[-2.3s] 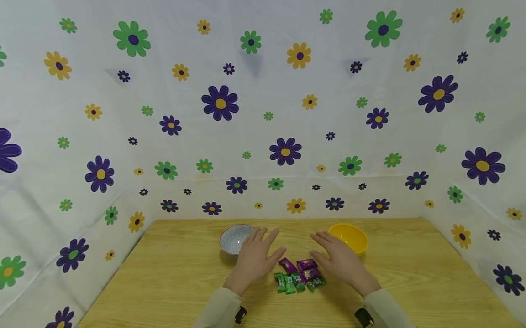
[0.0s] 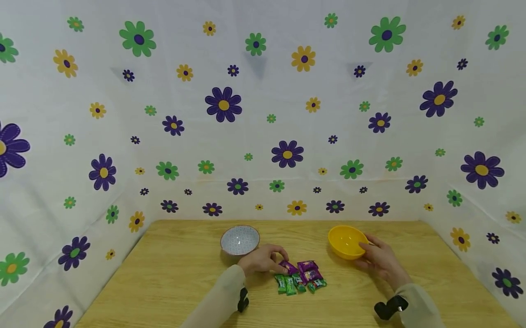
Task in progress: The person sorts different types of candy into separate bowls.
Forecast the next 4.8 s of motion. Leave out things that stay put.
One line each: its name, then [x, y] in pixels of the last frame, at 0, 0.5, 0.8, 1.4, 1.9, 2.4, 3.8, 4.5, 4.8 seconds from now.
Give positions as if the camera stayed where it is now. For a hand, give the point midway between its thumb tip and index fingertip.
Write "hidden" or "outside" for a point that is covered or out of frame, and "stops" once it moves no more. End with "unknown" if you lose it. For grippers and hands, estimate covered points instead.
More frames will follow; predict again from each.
purple wrapped candy: [289, 267] [289, 268] [290, 269] [289, 268] [289, 263] [291, 259] [318, 240] [331, 237] [335, 238]
left hand: [278, 260] [278, 261] [278, 262] [278, 261] [278, 258] [280, 254] [307, 237] [319, 235] [322, 235]

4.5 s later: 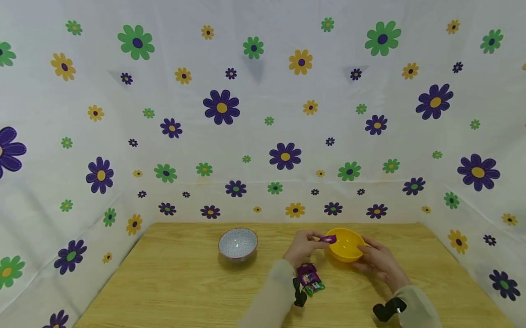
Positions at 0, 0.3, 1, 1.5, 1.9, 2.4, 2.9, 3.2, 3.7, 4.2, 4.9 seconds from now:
purple wrapped candy: [329, 239] [333, 240] [333, 239] [347, 248] stops
left hand: [317, 237] [320, 238] [320, 237] [319, 233] [311, 233] [298, 239] [295, 251] [294, 256] stops

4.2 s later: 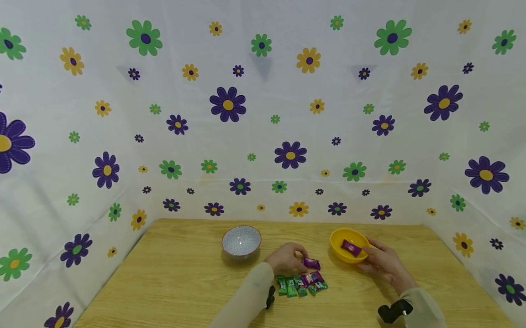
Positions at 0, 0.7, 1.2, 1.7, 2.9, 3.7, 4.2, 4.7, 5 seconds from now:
purple wrapped candy: [311, 263] [309, 261] [310, 261] [311, 260] [334, 243] [335, 241] [339, 241] stops
left hand: [297, 260] [297, 259] [298, 258] [298, 257] [322, 240] [323, 237] [327, 238] stops

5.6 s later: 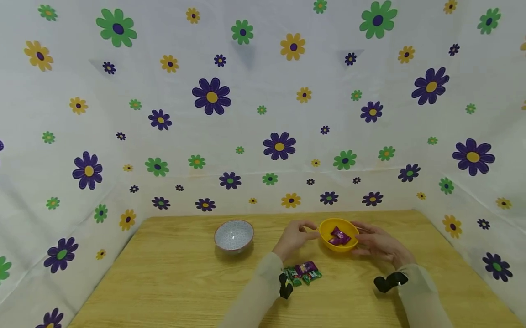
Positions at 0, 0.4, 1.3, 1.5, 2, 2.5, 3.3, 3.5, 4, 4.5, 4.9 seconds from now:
purple wrapped candy: [307, 267] [307, 267] [309, 266] [309, 266] [308, 262] [309, 258] [314, 246] [319, 240] [329, 234] [341, 236] [342, 238]
left hand: [307, 227] [295, 241] [295, 259] [294, 260] [293, 258] [295, 253] [299, 243] [303, 237] [315, 232] [323, 232] [323, 231]

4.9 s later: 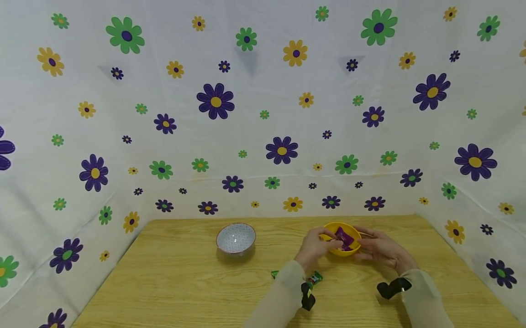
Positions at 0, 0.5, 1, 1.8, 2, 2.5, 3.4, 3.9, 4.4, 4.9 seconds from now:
purple wrapped candy: [344, 242] [334, 242] stops
left hand: [325, 235] [314, 232] [301, 236] [273, 235] [266, 234] [236, 222] [212, 229] [215, 230] stops
right hand: [342, 228] [341, 228] [341, 228] [342, 228] [342, 229] [343, 228] [344, 226] [345, 220] [335, 224] [312, 247]

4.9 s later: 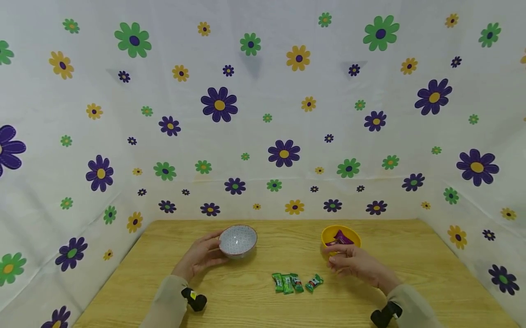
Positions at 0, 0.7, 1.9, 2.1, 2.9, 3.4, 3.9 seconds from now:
green wrapped candy: [314, 282] [314, 282] [316, 283] [316, 282] [308, 277] [297, 267] [286, 261]
right hand: [313, 250] [304, 271] [305, 275] [305, 275] [296, 271] [287, 263] [275, 258]

